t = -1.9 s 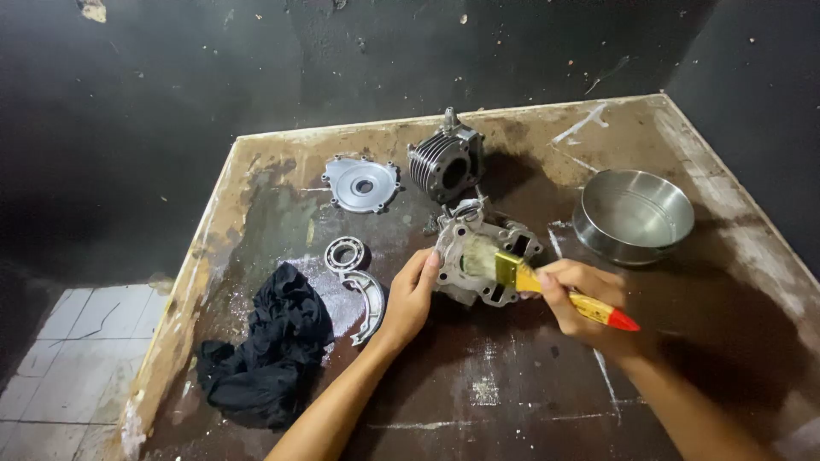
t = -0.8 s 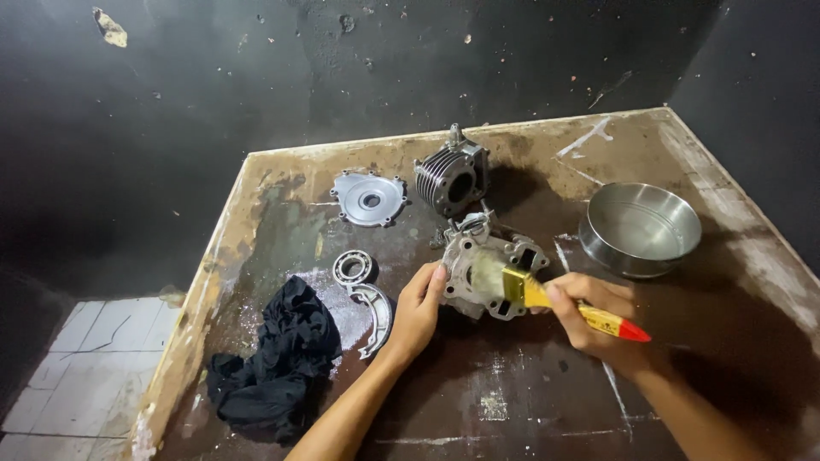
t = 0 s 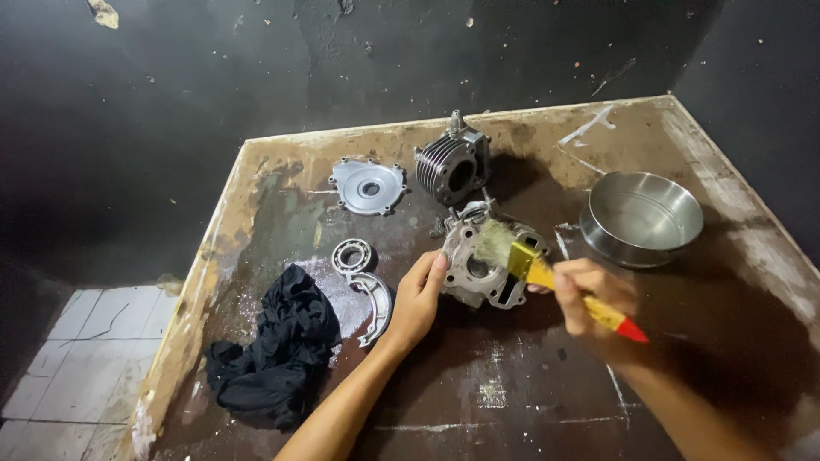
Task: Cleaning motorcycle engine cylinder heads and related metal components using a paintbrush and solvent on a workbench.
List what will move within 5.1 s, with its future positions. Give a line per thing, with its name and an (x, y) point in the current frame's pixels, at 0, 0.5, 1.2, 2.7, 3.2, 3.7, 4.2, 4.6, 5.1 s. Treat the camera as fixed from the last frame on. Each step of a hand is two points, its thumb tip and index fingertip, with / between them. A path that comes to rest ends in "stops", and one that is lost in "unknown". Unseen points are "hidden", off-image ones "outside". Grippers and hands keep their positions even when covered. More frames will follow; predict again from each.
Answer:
yellow paintbrush with red tip: (556, 282) (562, 280) (685, 206) (557, 286) (565, 272) (540, 295) (534, 296) (538, 300) (564, 290)
right hand: (562, 277)/(570, 290) (566, 273)/(567, 281) (700, 182)/(693, 205) (556, 294)/(553, 288) (561, 284)/(565, 280) (540, 298)/(543, 300) (539, 294)/(540, 294) (546, 302)/(542, 302) (565, 273)/(565, 280)

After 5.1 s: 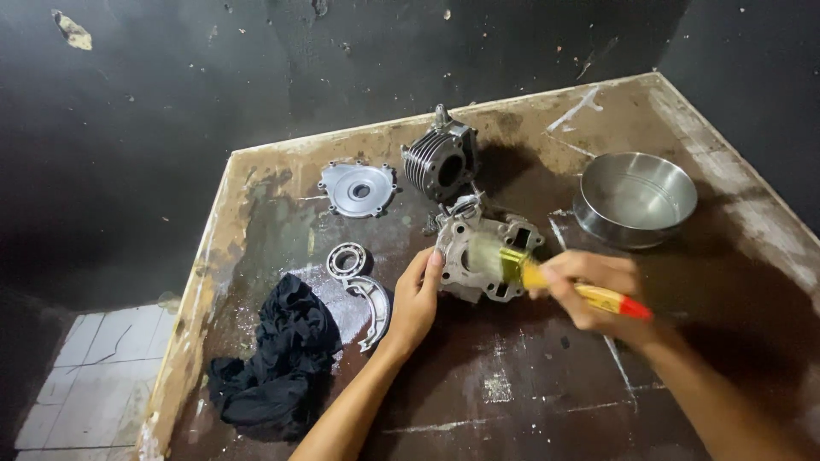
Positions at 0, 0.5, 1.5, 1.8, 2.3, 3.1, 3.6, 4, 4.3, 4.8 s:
yellow paintbrush with red tip: (552, 280) (573, 260) (548, 279) (545, 286) (559, 264) (559, 268) (545, 288) (555, 271) (563, 265) (548, 283)
right hand: (552, 264)/(553, 271) (568, 251)/(569, 264) (555, 261)/(559, 269) (549, 265)/(552, 273) (552, 267)/(559, 268) (552, 261)/(554, 267) (543, 273)/(544, 277) (550, 266)/(550, 273) (556, 262)/(557, 270) (543, 269)/(545, 275)

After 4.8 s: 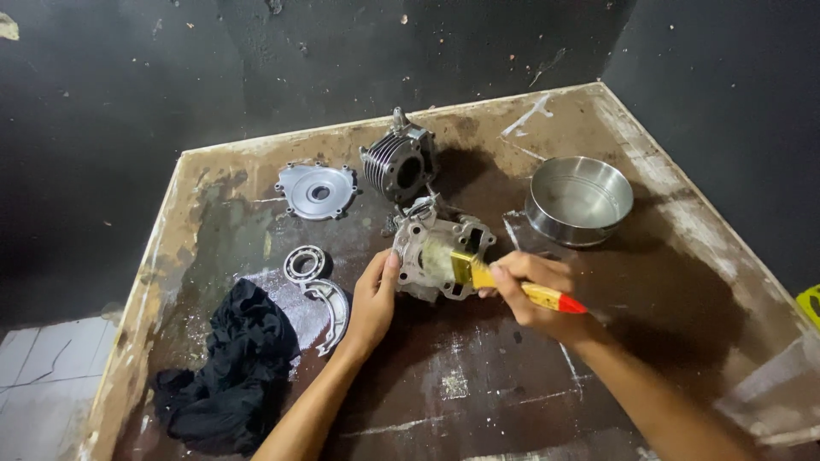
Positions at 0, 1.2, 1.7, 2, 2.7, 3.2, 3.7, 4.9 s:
yellow paintbrush with red tip: (500, 282) (499, 280) (502, 273) (504, 274) (514, 260) (504, 276) (496, 285) (493, 281)
right hand: (495, 269)/(497, 275) (500, 269)/(503, 277) (502, 263)/(508, 273) (505, 259)/(516, 271) (507, 260)/(516, 267) (502, 270)/(505, 276) (501, 275)/(507, 284) (498, 275)/(503, 277)

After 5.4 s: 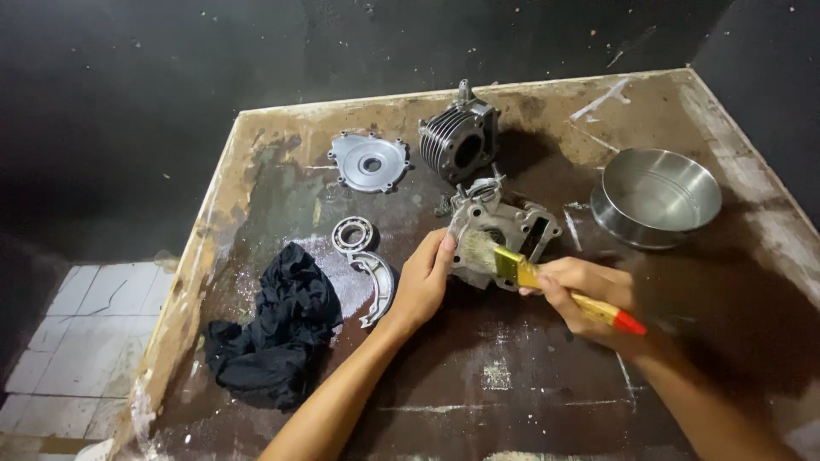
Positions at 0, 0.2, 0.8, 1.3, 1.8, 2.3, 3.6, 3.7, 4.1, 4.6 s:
yellow paintbrush with red tip: (547, 283) (572, 262) (565, 278) (586, 258) (597, 253) (601, 240) (598, 228) (593, 232) (598, 232) (731, 184)
metal cylinder head with flat gasket face: (498, 237) (496, 237) (498, 238) (498, 237) (506, 229) (502, 223) (474, 207) (470, 205) (475, 208) (468, 211)
left hand: (450, 240)/(457, 231) (453, 242)/(459, 230) (463, 253)/(457, 230) (492, 293)/(459, 216) (521, 285)/(483, 228) (471, 214)/(449, 169) (466, 212)/(414, 182) (462, 210)/(411, 189) (482, 215)/(426, 204) (453, 229)/(416, 213)
right hand: (556, 275)/(557, 279) (573, 266)/(577, 269) (570, 268)/(565, 270) (583, 255)/(581, 262) (595, 234)/(601, 248) (602, 227)/(603, 242) (603, 219)/(599, 221) (595, 223)/(591, 224) (602, 217)/(587, 222) (748, 150)/(735, 172)

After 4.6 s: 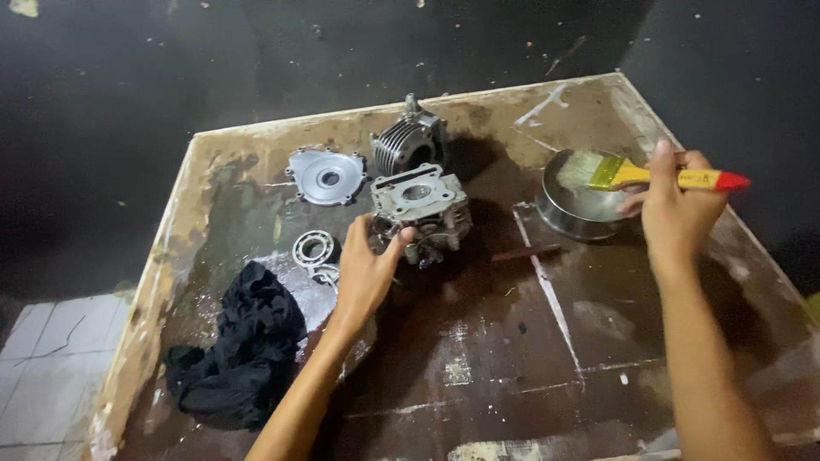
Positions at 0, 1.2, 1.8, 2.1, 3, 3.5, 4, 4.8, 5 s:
yellow paintbrush with red tip: (651, 177) (467, 281) (468, 279) (461, 281) (464, 279) (468, 275) (494, 252) (489, 262) (473, 276)
right hand: (661, 146)/(654, 166) (476, 291)/(478, 288) (475, 287)/(481, 287) (470, 283)/(473, 285) (467, 280)/(473, 278) (481, 270)/(486, 273) (497, 267)/(502, 268) (497, 266)/(502, 268) (491, 271)/(493, 275)

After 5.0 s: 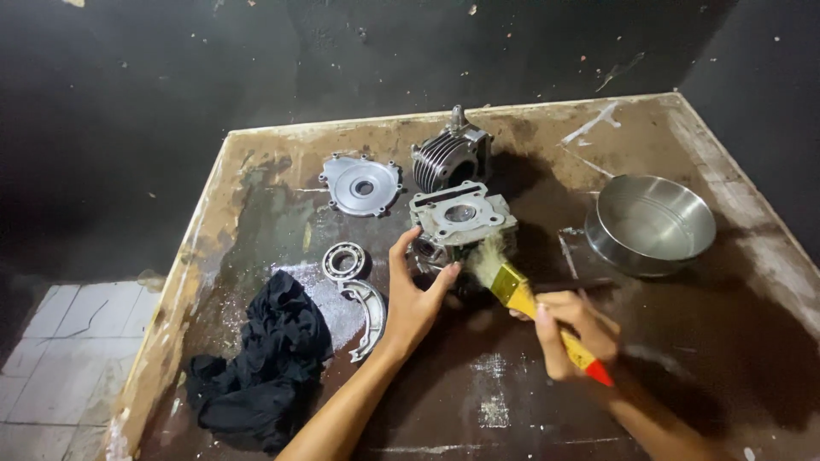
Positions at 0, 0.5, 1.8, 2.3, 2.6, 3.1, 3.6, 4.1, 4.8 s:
yellow paintbrush with red tip: (534, 309) (560, 291) (544, 301) (547, 303) (557, 295) (542, 305) (554, 293) (576, 285) (563, 289)
right hand: (556, 306)/(558, 310) (566, 298)/(568, 301) (554, 301)/(560, 305) (567, 304)/(577, 311) (573, 302)/(583, 308) (558, 304)/(566, 311) (564, 305)/(570, 305) (578, 291)/(583, 295) (575, 294)/(581, 294)

